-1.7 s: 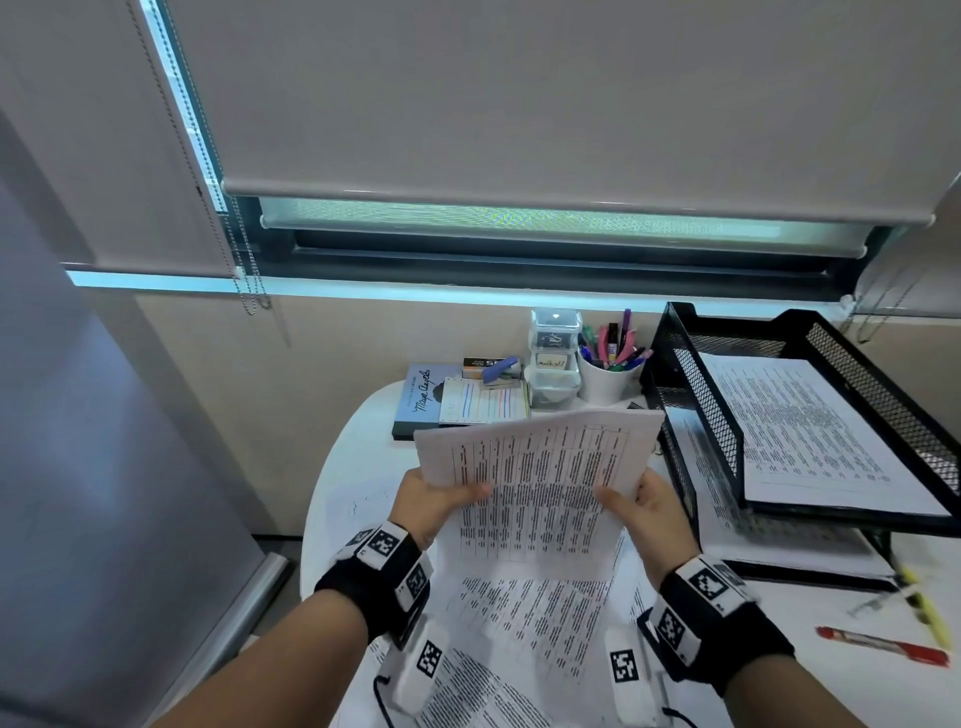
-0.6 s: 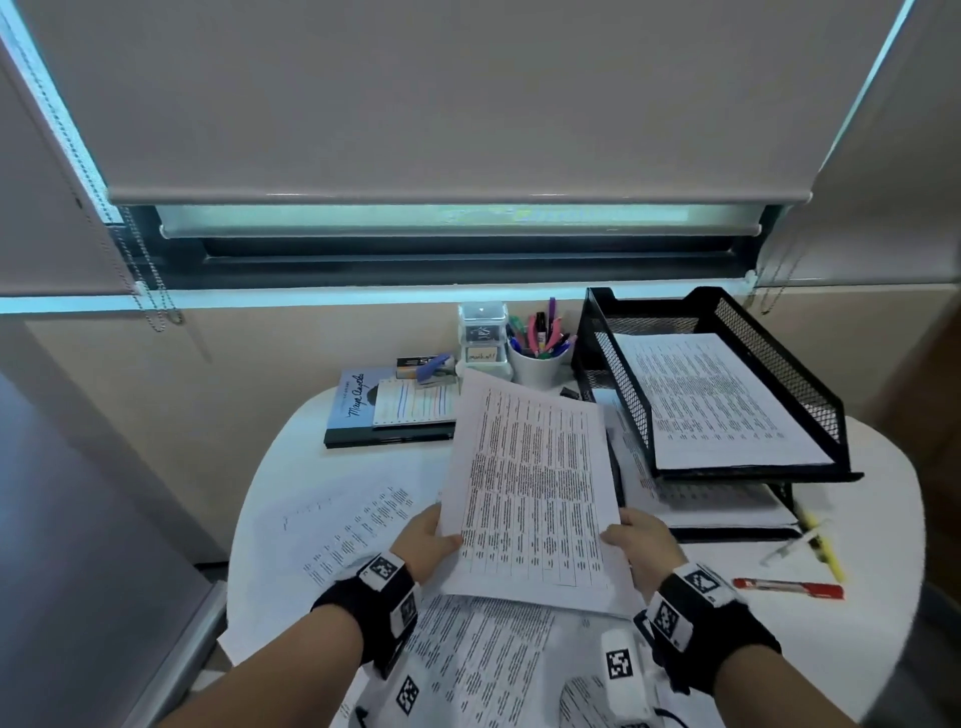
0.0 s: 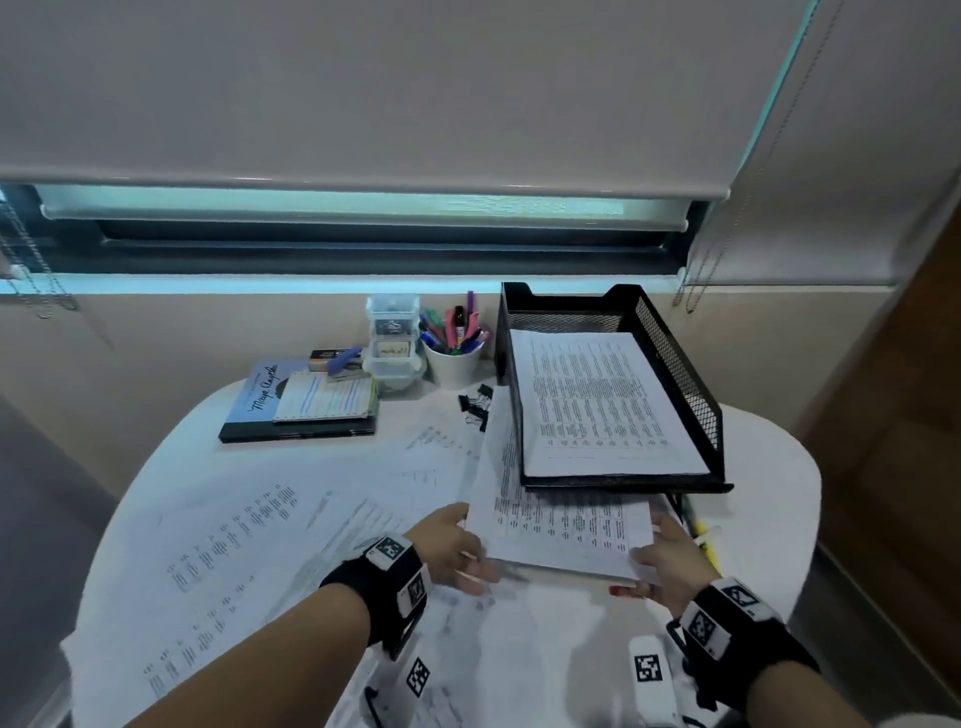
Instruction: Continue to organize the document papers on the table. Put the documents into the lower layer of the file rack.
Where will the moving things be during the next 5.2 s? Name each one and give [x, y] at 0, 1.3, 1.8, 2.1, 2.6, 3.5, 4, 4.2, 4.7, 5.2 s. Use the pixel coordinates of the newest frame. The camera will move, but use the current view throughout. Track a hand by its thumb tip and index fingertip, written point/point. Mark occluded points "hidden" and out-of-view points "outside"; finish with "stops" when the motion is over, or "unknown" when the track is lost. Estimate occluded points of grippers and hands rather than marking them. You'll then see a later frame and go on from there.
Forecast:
stack of printed papers: [563, 506] [582, 509] [603, 502] stops
stack of printed papers: [345, 563] [345, 563] [345, 563] [345, 563] [334, 598] [331, 601] [313, 639] [314, 639] [306, 626] [282, 623]
left hand: [480, 551]/[484, 521] [531, 528]/[509, 546] [397, 563]/[397, 546] [287, 601]/[275, 547] [307, 600]/[283, 530] [197, 598]/[191, 580] [216, 596]/[211, 592] [238, 605]/[248, 591] [275, 572]/[281, 554] [259, 570]/[251, 550]
right hand: [636, 562]/[628, 518] [665, 514]/[666, 514] [505, 534]/[515, 533] [410, 593]/[483, 565] [414, 605]/[491, 568] [429, 590]/[474, 564] [478, 572]/[473, 571] [459, 582]/[459, 577] [401, 597]/[441, 545] [365, 593]/[410, 524]

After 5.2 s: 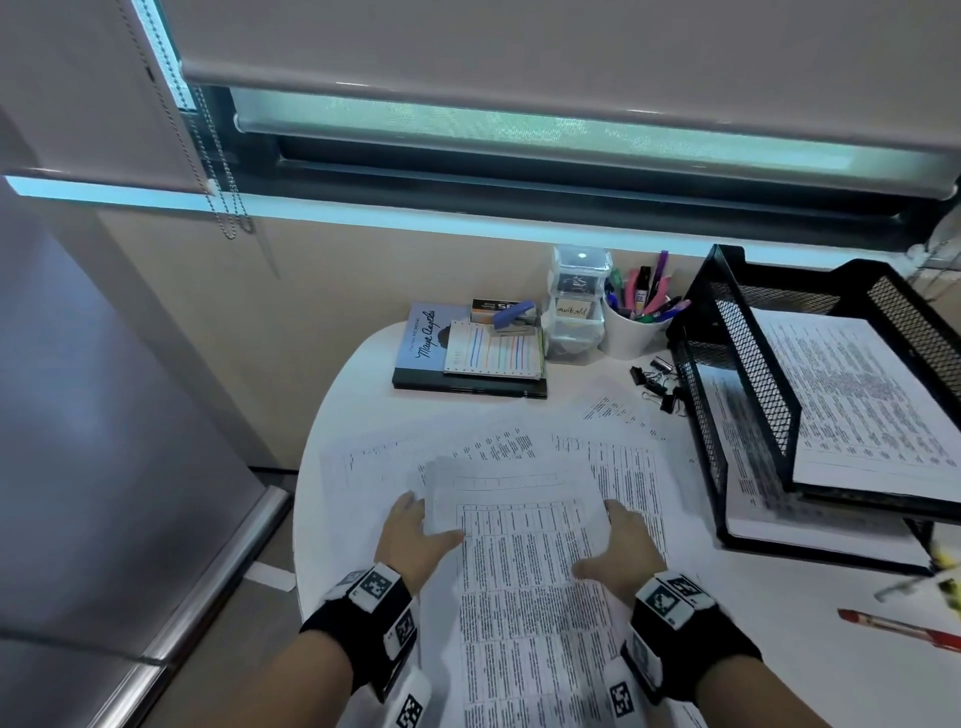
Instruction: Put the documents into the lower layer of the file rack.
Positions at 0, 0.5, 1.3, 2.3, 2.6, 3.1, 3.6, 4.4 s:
stack of printed papers: [526, 597] [568, 583] [539, 599] [544, 569] [539, 479] [527, 424] [532, 430] [532, 420]
left hand: [467, 530]/[442, 504] [431, 526]/[414, 499] [435, 525]/[400, 490] [477, 533]/[447, 496] [457, 451]/[462, 431] [465, 394]/[451, 363] [465, 406]/[452, 375] [464, 432]/[462, 413]
right hand: [573, 570]/[606, 503] [626, 544]/[631, 547] [611, 551]/[631, 546] [616, 516]/[613, 493] [610, 470]/[607, 437] [600, 419]/[606, 392] [598, 412]/[604, 393] [591, 444]/[585, 424]

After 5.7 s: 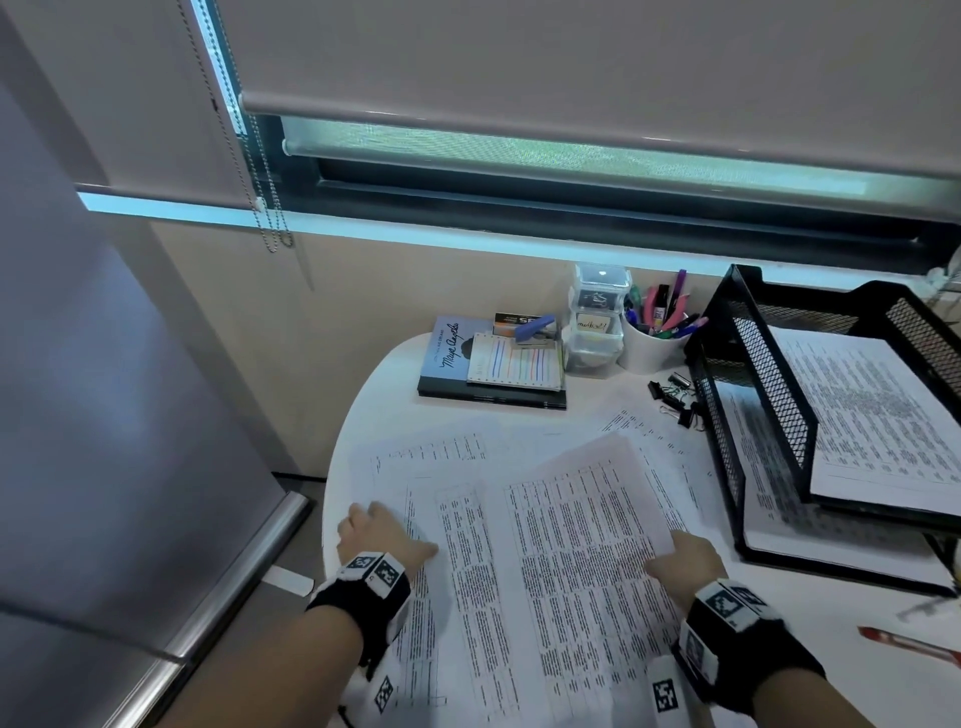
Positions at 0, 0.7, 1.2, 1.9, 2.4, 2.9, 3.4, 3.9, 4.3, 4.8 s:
stack of printed papers: [586, 567] [541, 577] [506, 567] [444, 540] [486, 536] [522, 564] [546, 540] [577, 437] [562, 455] [557, 466]
left hand: [434, 544]/[375, 505] [476, 555]/[446, 548] [446, 531]/[405, 528] [371, 503]/[365, 498] [410, 501]/[402, 492] [448, 525]/[435, 525] [489, 494]/[445, 475] [490, 433]/[482, 400] [510, 439]/[495, 403] [502, 440]/[494, 412]
right hand: [654, 567]/[656, 568] [609, 579]/[623, 564] [599, 549]/[600, 535] [636, 556]/[698, 535] [658, 556]/[693, 531] [610, 536]/[626, 531] [606, 558]/[605, 530] [636, 479]/[643, 453] [626, 450]/[627, 433] [626, 465]/[630, 458]

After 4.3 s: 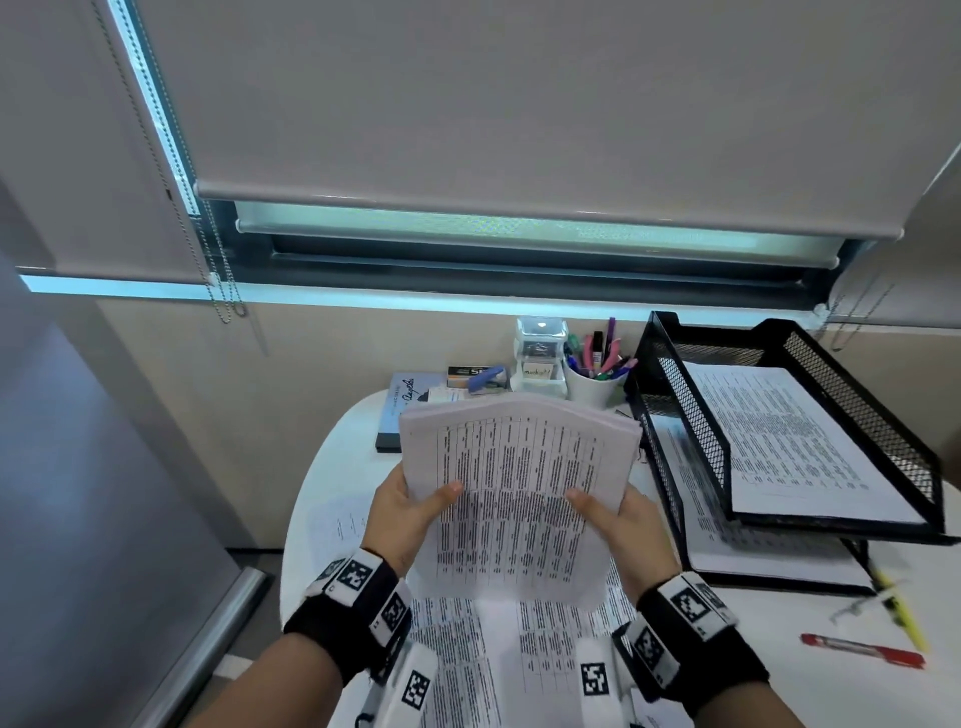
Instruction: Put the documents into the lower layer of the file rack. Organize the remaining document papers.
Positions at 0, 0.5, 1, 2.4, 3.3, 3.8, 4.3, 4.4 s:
stack of printed papers: [514, 498] [510, 510] [515, 494] [777, 415] [776, 436] [789, 438] stops
left hand: [460, 487]/[446, 454] [454, 489]/[446, 462] [450, 527]/[440, 496] [749, 488]/[738, 444] [748, 487]/[730, 460] [518, 607]/[497, 558] [434, 651]/[392, 582] [433, 651]/[388, 583]
right hand: [566, 488]/[567, 471] [568, 502]/[572, 495] [569, 540]/[567, 524] [932, 477]/[883, 436] [840, 470]/[837, 447] [660, 583]/[661, 560] [605, 631]/[658, 590] [608, 641]/[662, 594]

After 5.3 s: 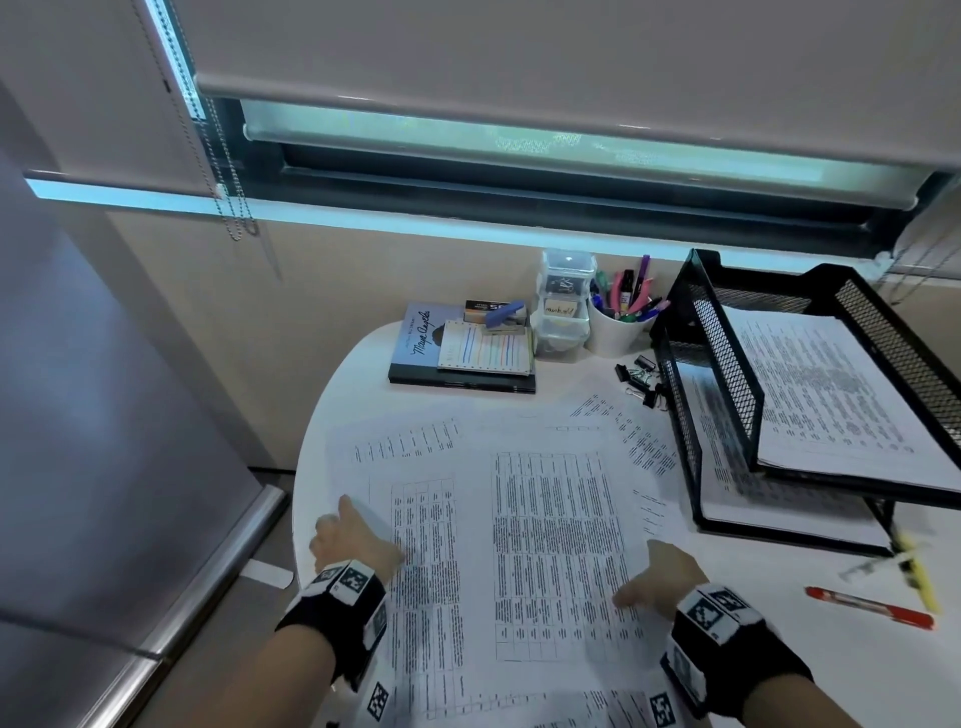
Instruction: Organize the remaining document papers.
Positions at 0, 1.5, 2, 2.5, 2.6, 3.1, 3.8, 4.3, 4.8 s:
stack of printed papers: [553, 551] [493, 557] [511, 565] [555, 548] [566, 555] [534, 560] [548, 547] [534, 545] [541, 515]
left hand: [403, 558]/[353, 509] [401, 548]/[387, 521] [422, 552]/[407, 523] [419, 512]/[407, 493] [416, 539]/[395, 489] [420, 545]/[412, 488] [432, 525]/[407, 483] [451, 544]/[453, 516] [456, 515]/[449, 482]
right hand: [617, 600]/[634, 575] [618, 511]/[633, 497] [575, 528]/[594, 540] [617, 547]/[621, 535] [630, 543]/[630, 540] [617, 525]/[619, 490] [635, 538]/[629, 504] [612, 541]/[606, 518] [607, 531]/[601, 484]

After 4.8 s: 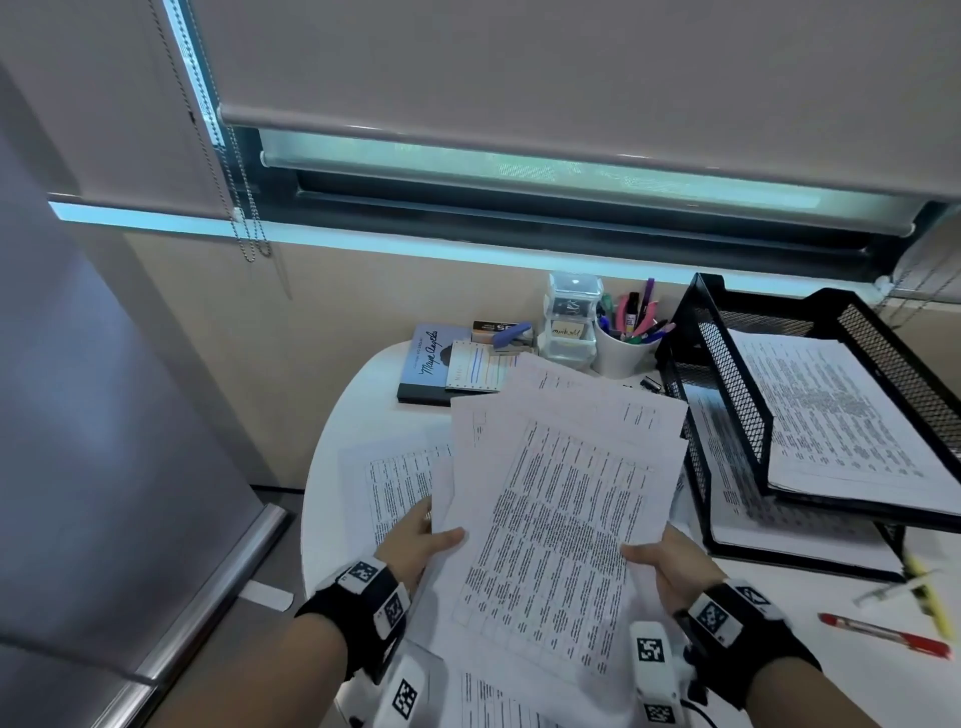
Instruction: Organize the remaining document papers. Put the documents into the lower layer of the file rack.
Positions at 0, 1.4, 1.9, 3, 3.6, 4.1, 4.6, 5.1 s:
stack of printed papers: [553, 537] [530, 437] [528, 444] [529, 433] [521, 454] [618, 492] [743, 524] [810, 534]
left hand: [467, 537]/[458, 503] [481, 417]/[458, 389] [474, 409]/[456, 383] [475, 428]/[464, 410] [454, 525]/[451, 512] [544, 571]/[549, 532] [665, 568]/[673, 530] [735, 530]/[713, 498]
right hand: [618, 554]/[611, 506] [605, 413]/[611, 383] [614, 383]/[615, 360] [586, 427]/[589, 408] [580, 515]/[575, 504] [667, 563]/[665, 543] [842, 607]/[814, 576] [892, 562]/[884, 540]

